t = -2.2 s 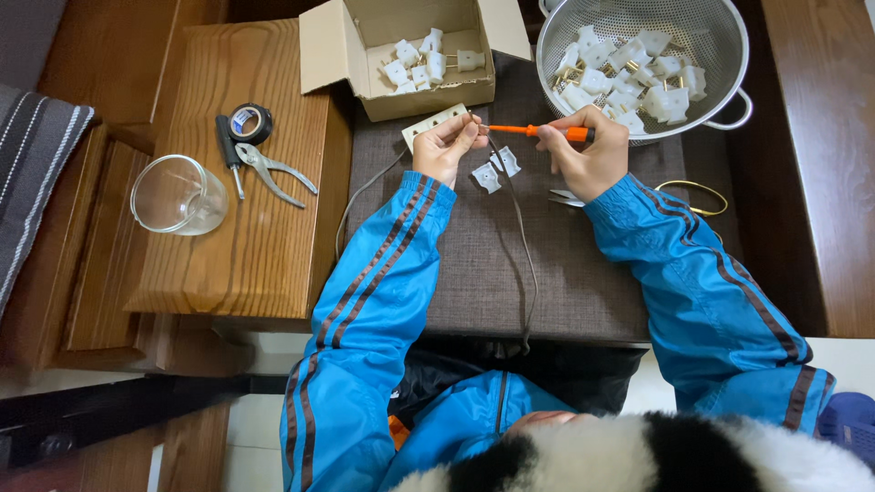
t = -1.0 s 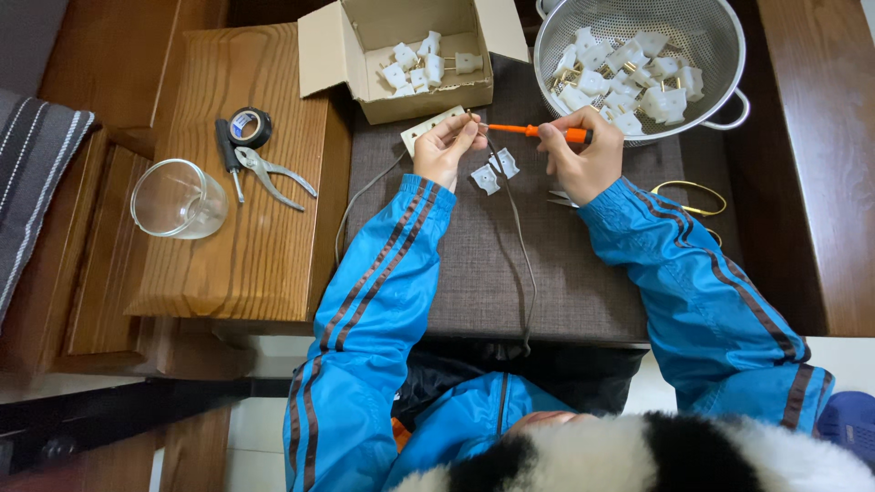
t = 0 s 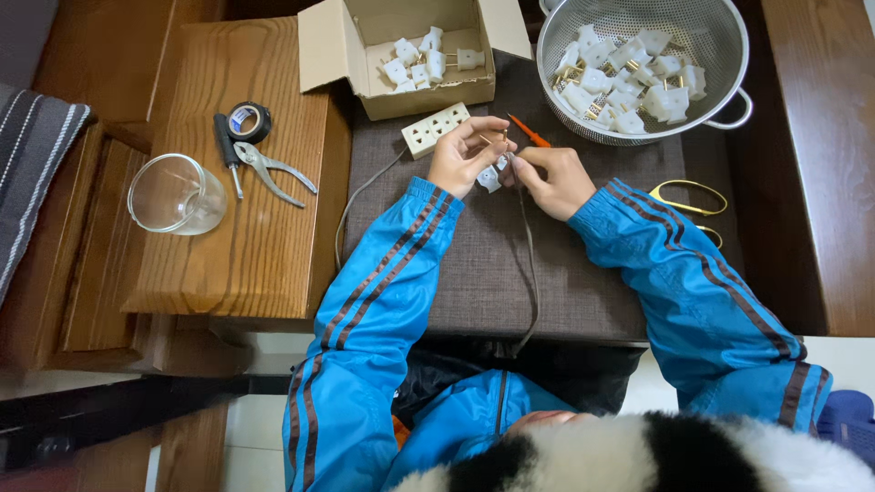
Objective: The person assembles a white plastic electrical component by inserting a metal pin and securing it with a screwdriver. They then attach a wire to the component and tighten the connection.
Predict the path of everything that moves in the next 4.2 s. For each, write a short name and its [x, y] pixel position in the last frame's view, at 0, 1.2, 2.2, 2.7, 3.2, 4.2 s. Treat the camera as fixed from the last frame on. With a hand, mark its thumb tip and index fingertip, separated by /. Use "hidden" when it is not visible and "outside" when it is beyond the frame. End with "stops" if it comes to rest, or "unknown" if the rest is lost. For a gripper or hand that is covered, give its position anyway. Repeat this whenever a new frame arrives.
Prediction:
left hand: [510, 145]/[506, 118] [522, 156]/[520, 129] [514, 148]/[510, 128] [514, 148]/[506, 124] [517, 150]/[513, 125] [518, 141]/[529, 142]
right hand: [512, 159]/[511, 176] [517, 161]/[519, 157] [515, 159]/[516, 156] [514, 155]/[510, 157] [518, 152]/[515, 152] [510, 161]/[505, 164]

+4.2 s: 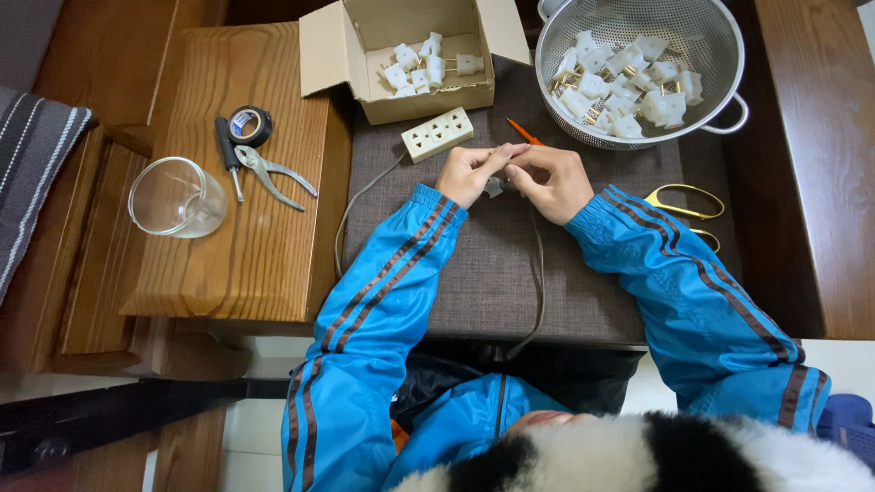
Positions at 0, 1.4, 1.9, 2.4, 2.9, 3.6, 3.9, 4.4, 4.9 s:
grey cord with brass pins: [540, 251] [533, 244] [523, 245] [517, 241] [516, 241] [507, 250] [507, 249] [508, 249] [516, 249]
left hand: [517, 146]/[528, 147] [516, 147]/[521, 143] [504, 139]/[503, 136] [515, 148]/[510, 135] [511, 147]/[506, 134] [512, 153]/[510, 143] [515, 157]/[513, 147] [519, 158]/[517, 145] [524, 164]/[518, 156]
right hand: [510, 166]/[504, 170] [513, 160]/[506, 163] [509, 174]/[504, 167] [511, 168]/[513, 166] [508, 170]/[512, 167] [516, 157]/[521, 153] [516, 156]/[521, 151] [519, 152]/[524, 155] [518, 152]/[525, 158]

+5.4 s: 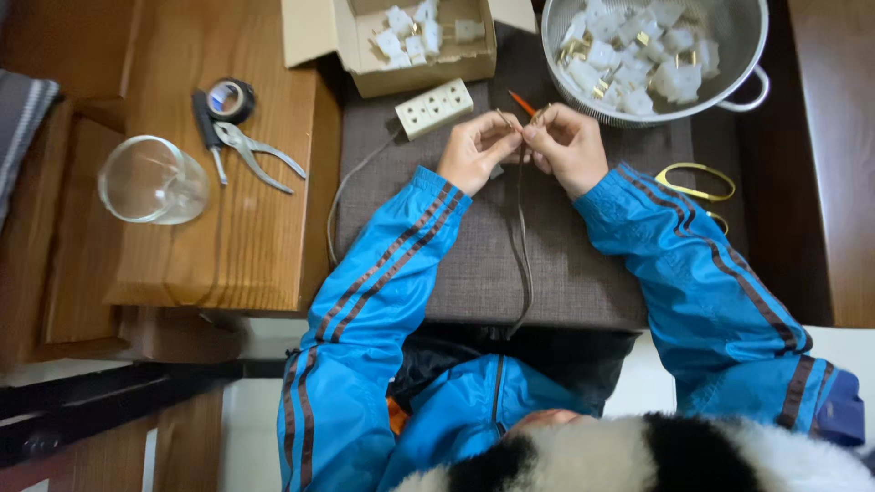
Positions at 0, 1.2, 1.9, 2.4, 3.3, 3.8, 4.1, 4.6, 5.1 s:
grey cord with brass pins: [522, 224] [481, 198] [492, 242] [498, 247] [505, 245] [510, 243] [510, 238] [489, 218] [495, 220]
left hand: [525, 136]/[525, 127] [501, 95]/[506, 89] [507, 152]/[508, 146] [509, 156]/[512, 151] [521, 167]/[520, 158] [523, 166]/[523, 167] [520, 162]/[523, 158] [475, 116]/[474, 110] [478, 124]/[477, 120]
right hand: [524, 128]/[531, 135] [518, 68]/[514, 70] [514, 149]/[516, 136] [509, 152]/[511, 146] [518, 152]/[526, 152] [514, 161]/[524, 162] [514, 152]/[528, 156] [498, 166]/[502, 156] [504, 191]/[488, 178]

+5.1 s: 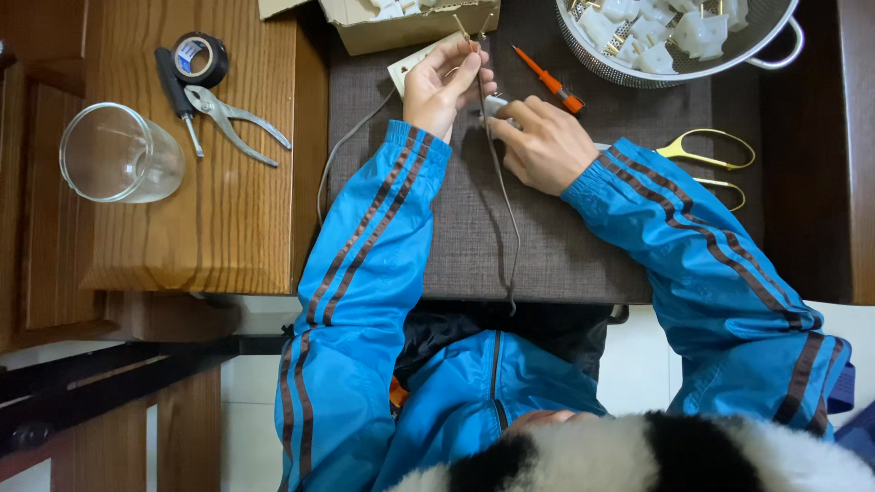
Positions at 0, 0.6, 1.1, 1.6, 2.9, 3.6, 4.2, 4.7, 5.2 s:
grey cord with brass pins: [499, 175] [503, 182] [515, 193] [520, 198] [523, 197] [529, 199] stops
white plastic plug shell half: [505, 110] [527, 86] [520, 96] [517, 102] [520, 96] [525, 105] [530, 98] stops
left hand: [480, 57]/[479, 51] [496, 70]/[495, 59] [512, 87]/[512, 64] [516, 90]/[522, 80] [517, 93]/[524, 71] [523, 101]/[533, 77] [524, 96]/[519, 75] [522, 97]/[514, 42] [518, 94]/[523, 62]
right hand: [509, 141]/[491, 125] [528, 88]/[530, 63] [524, 95]/[530, 79] [522, 100]/[525, 86] [536, 83]/[532, 83] [532, 94]/[533, 91] [532, 82]/[536, 86] [536, 78]/[538, 83] [538, 79]/[530, 78]

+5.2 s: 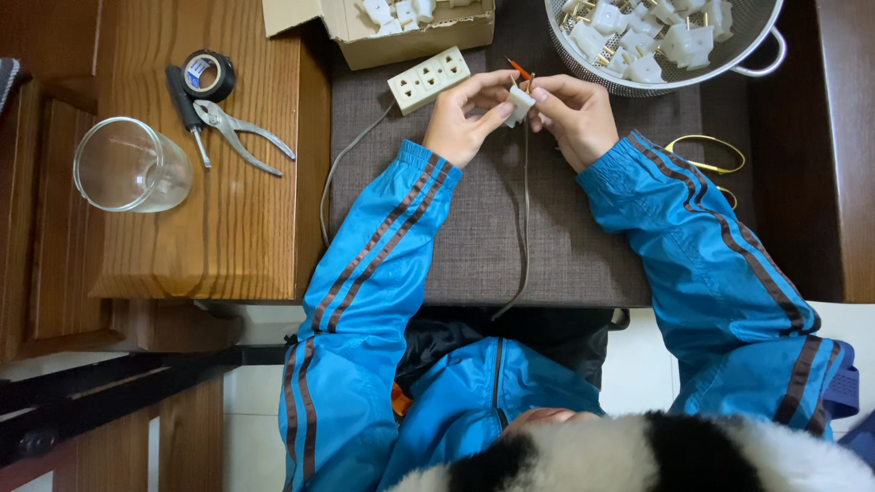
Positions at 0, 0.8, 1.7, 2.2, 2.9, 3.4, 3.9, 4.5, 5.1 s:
grey cord with brass pins: [528, 205] [530, 205] [522, 205] [531, 204] [515, 189] [504, 187] [499, 178] [493, 187] [494, 201]
white plastic plug shell half: [520, 105] [521, 110] [525, 114] [525, 114] [494, 83] [475, 61] [447, 48] [467, 59] [503, 82]
left hand: [513, 106]/[516, 75] [514, 113]/[517, 81] [523, 121]/[523, 110] [523, 122]/[524, 92] [494, 87]/[490, 70] [479, 67]/[476, 42] [445, 52]/[459, 29] [469, 63]/[470, 53] [503, 91]/[495, 70]
right hand: [531, 91]/[524, 91] [531, 94]/[526, 95] [535, 91]/[540, 93] [534, 94]/[538, 98] [512, 120]/[510, 115] [488, 126]/[484, 123] [471, 64]/[469, 57] [464, 139]/[469, 122] [498, 78]/[507, 68]

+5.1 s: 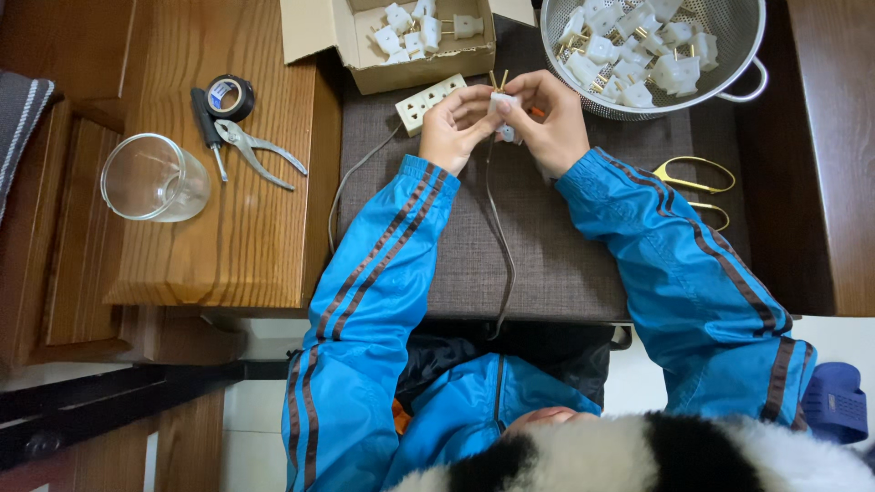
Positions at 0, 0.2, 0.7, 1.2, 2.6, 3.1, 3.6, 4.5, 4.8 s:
grey cord with brass pins: [495, 216] [497, 217] [498, 220] [503, 224] [509, 224] stops
white plastic plug shell half: [503, 105] [507, 106] [496, 124] [500, 124] [501, 121] [504, 118] [499, 121] [505, 129] [502, 129]
left hand: [504, 114]/[496, 95] [503, 111]/[500, 90] [483, 96]/[489, 102] [486, 99]/[490, 86] [495, 105]/[494, 84] [512, 124]/[500, 85] [499, 112]/[493, 82] stops
right hand: [498, 101]/[507, 93] [502, 100]/[506, 94] [490, 116]/[488, 100] [494, 111]/[494, 105] [495, 117]/[498, 103] [502, 113]/[503, 100] [503, 105]/[500, 98] [510, 107]/[503, 108] [510, 106]/[505, 109]

